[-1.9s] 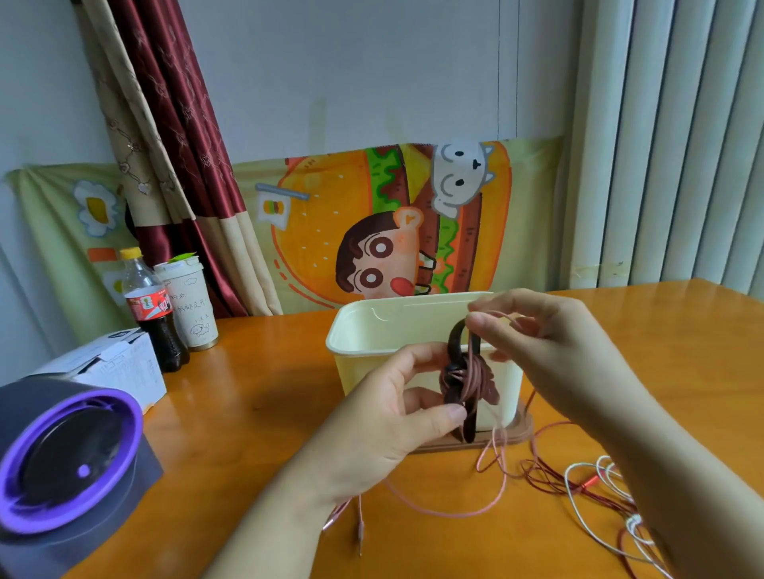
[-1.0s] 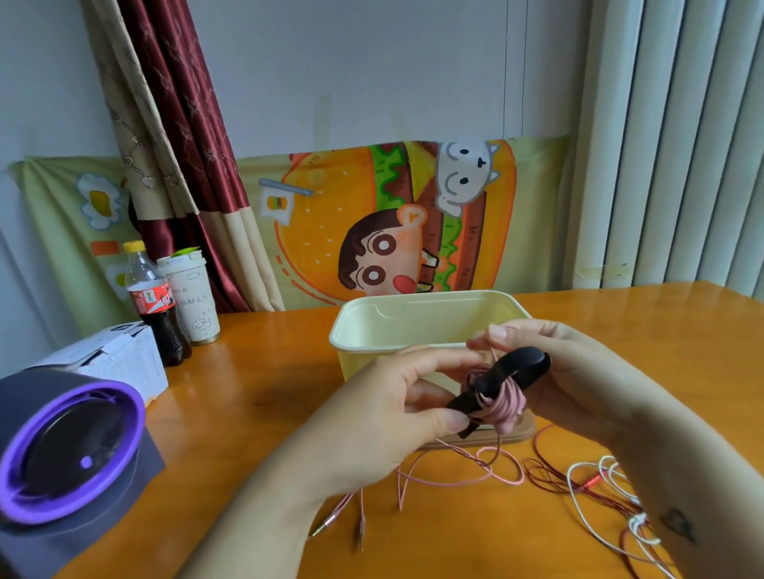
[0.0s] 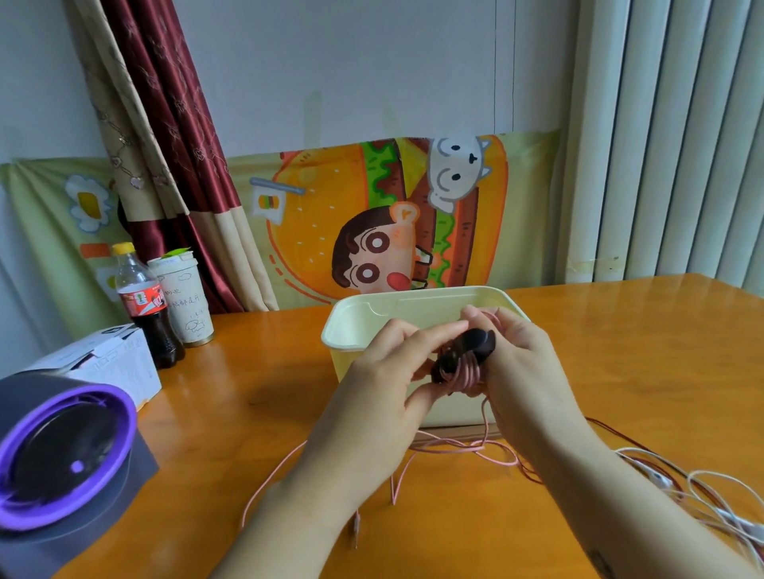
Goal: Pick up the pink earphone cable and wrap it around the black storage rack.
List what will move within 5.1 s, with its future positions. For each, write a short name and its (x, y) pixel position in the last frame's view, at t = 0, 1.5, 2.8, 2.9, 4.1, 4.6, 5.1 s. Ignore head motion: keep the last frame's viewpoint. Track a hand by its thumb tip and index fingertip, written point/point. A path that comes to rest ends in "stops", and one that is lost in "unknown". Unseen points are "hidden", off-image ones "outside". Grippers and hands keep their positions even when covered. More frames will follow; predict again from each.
black cable storage rack: (466, 351) (393, 341) (453, 415) (454, 414) (389, 322) (386, 333) (418, 378)
pink earphone cable: (466, 374) (401, 339) (464, 415) (463, 415) (384, 317) (387, 327) (428, 379)
left hand: (441, 379)/(473, 314) (406, 356)/(404, 331) (448, 440)/(462, 401) (449, 442)/(467, 396) (397, 327)/(412, 312) (394, 349)/(411, 326) (425, 405)/(427, 368)
right hand: (464, 304)/(447, 332) (423, 356)/(417, 362) (461, 347)/(460, 348) (455, 348)/(461, 344) (428, 371)/(402, 386) (425, 384)/(394, 373) (440, 358)/(430, 347)

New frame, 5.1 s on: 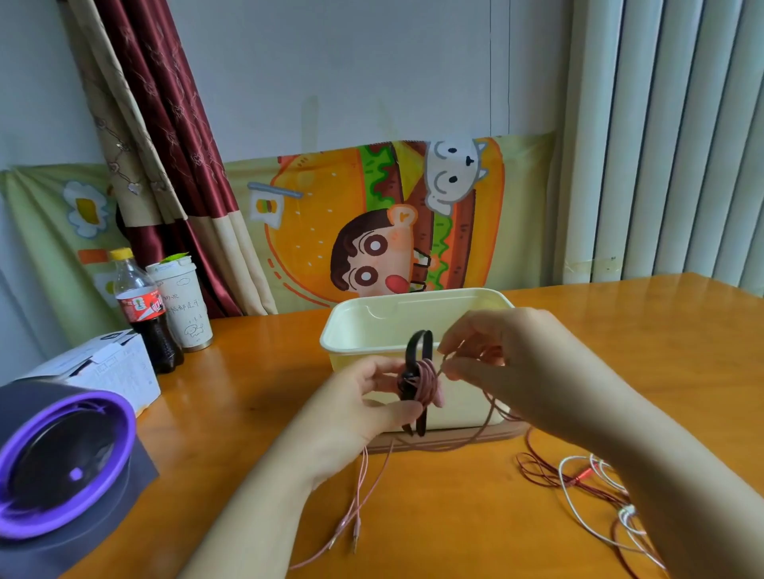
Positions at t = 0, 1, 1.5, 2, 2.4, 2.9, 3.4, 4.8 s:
black cable storage rack: (417, 381) (374, 358) (312, 310) (130, 184) (15, 136) outside outside (424, 176)
pink earphone cable: (426, 382) (389, 360) (328, 310) (172, 192) (94, 152) outside outside (430, 185)
left hand: (423, 408)/(426, 371) (388, 361)/(401, 338) (306, 285)/(330, 290) (90, 145)/(123, 142) outside/(12, 104) outside outside (489, 177)/(452, 124)
right hand: (438, 361)/(428, 350) (490, 301)/(476, 298) (560, 314)/(543, 307) (559, 309)/(557, 321) (660, 293)/(633, 295) (331, 112)/(344, 44) outside (442, 58)/(453, 111)

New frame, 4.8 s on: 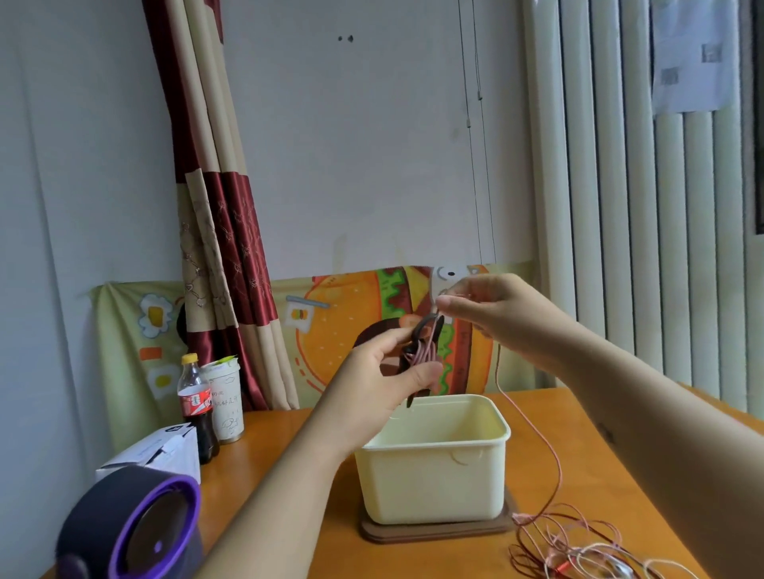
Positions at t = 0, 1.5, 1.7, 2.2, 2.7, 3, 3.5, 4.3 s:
black cable storage rack: (421, 351) (451, 438) (447, 430) (395, 421) (419, 437) (454, 471) (442, 438) (409, 426)
pink earphone cable: (425, 353) (449, 446) (452, 441) (398, 415) (421, 432) (459, 470) (447, 436) (414, 424)
left hand: (451, 359)/(436, 320) (438, 443)/(440, 406) (447, 443)/(442, 413) (410, 429)/(411, 406) (426, 447)/(429, 432) (456, 491)/(450, 466) (440, 462)/(450, 434) (414, 441)/(418, 422)
right hand: (429, 298)/(437, 314) (445, 408)/(439, 418) (440, 413)/(440, 429) (419, 447)/(411, 451) (429, 440)/(435, 454) (468, 394)/(463, 424) (435, 429)/(436, 463) (428, 458)/(418, 468)

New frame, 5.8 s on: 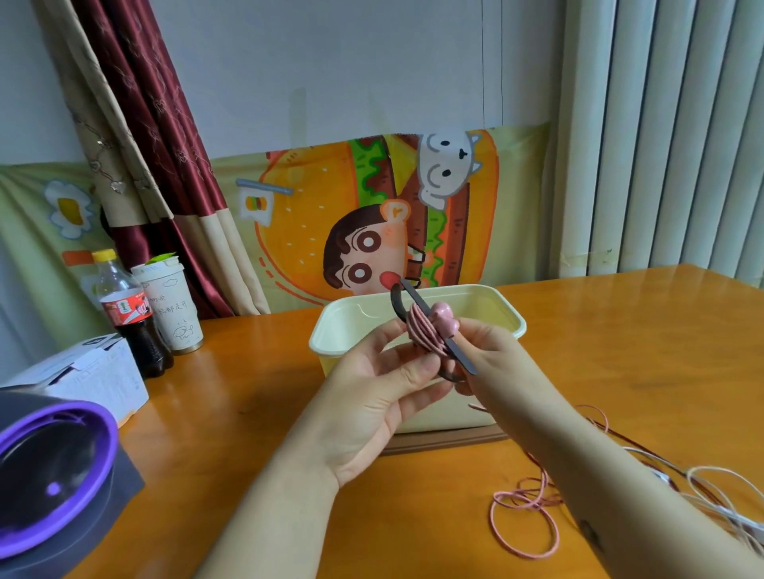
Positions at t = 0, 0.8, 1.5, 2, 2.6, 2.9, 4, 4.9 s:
black cable storage rack: (430, 331) (385, 325) (422, 360) (438, 394) (426, 354) (411, 344) (287, 297) (36, 328)
pink earphone cable: (427, 330) (391, 322) (434, 359) (446, 404) (429, 355) (412, 345) (295, 290) (71, 311)
left hand: (435, 367)/(438, 322) (404, 337)/(415, 312) (430, 378)/(419, 341) (431, 419)/(438, 369) (412, 382)/(433, 337) (416, 370)/(432, 332) (296, 299)/(309, 273) (69, 316)/(72, 303)
right hand: (430, 311)/(416, 352) (418, 361)/(406, 361) (434, 347)/(436, 356) (460, 335)/(463, 338) (422, 349)/(414, 372) (419, 341)/(407, 362) (409, 440)/(413, 452) (515, 391)/(570, 419)

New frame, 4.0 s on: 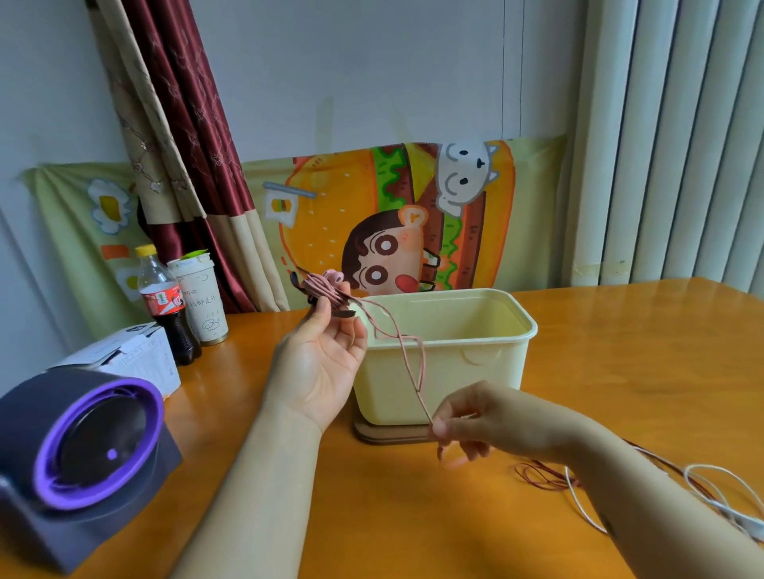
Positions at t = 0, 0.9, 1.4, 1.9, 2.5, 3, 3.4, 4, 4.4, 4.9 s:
black cable storage rack: (322, 294) (120, 311) (158, 240) (248, 93) (170, 56) (330, 94) (408, 208) (449, 259) (485, 320) (457, 276)
pink earphone cable: (328, 288) (143, 299) (192, 231) (256, 82) (169, 33) (338, 71) (424, 199) (471, 256) (500, 319) (461, 278)
left hand: (331, 295)/(342, 273) (148, 302)/(147, 291) (183, 231)/(180, 220) (280, 102)/(281, 70) (204, 61)/(210, 33) (343, 102)/(346, 91) (419, 214)/(418, 189) (454, 272)/(478, 240) (481, 345)/(517, 304) (471, 310)/(456, 258)
right hand: (428, 426)/(430, 437) (525, 386)/(575, 412) (568, 389)/(581, 392) (394, 248)/(381, 224) (406, 173)/(411, 236) (408, 160)/(392, 193) (441, 196)/(437, 209) (440, 203)/(444, 199) (480, 235)/(503, 248) (422, 274)/(411, 294)

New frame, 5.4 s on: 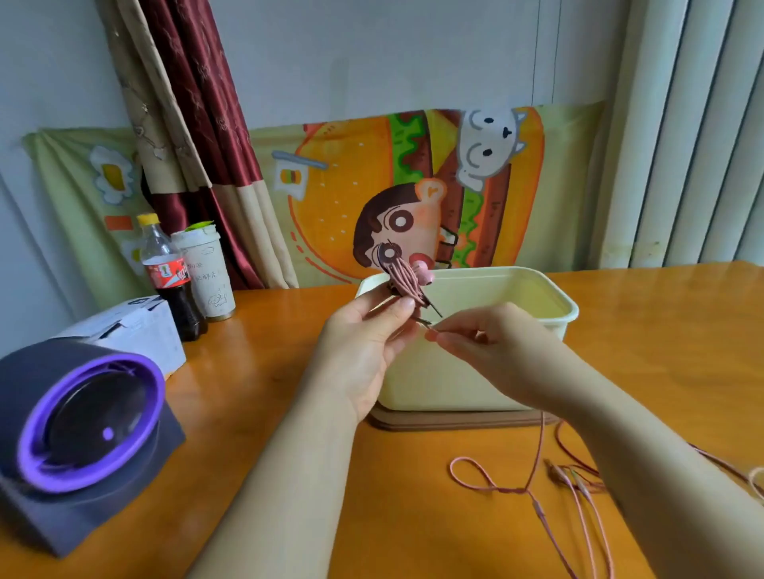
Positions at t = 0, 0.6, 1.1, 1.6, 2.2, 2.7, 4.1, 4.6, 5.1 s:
black cable storage rack: (403, 282) (467, 316) (483, 320) (482, 319) (474, 289) (459, 308) (478, 363) (480, 354) (404, 268)
pink earphone cable: (406, 277) (481, 315) (500, 319) (493, 324) (472, 293) (462, 304) (484, 373) (464, 365) (379, 271)
left hand: (412, 303)/(423, 282) (463, 335)/(453, 300) (487, 340)/(474, 295) (467, 343)/(470, 295) (466, 317)/(484, 277) (458, 331)/(475, 292) (457, 392)/(494, 337) (469, 393)/(508, 332) (427, 314)/(432, 271)
right hand: (433, 327)/(418, 329) (485, 300)/(491, 312) (494, 284)/(509, 298) (527, 274)/(521, 289) (470, 302)/(478, 335) (468, 355)/(452, 362) (529, 308)/(521, 306) (559, 267)/(539, 264) (512, 334)/(500, 336)

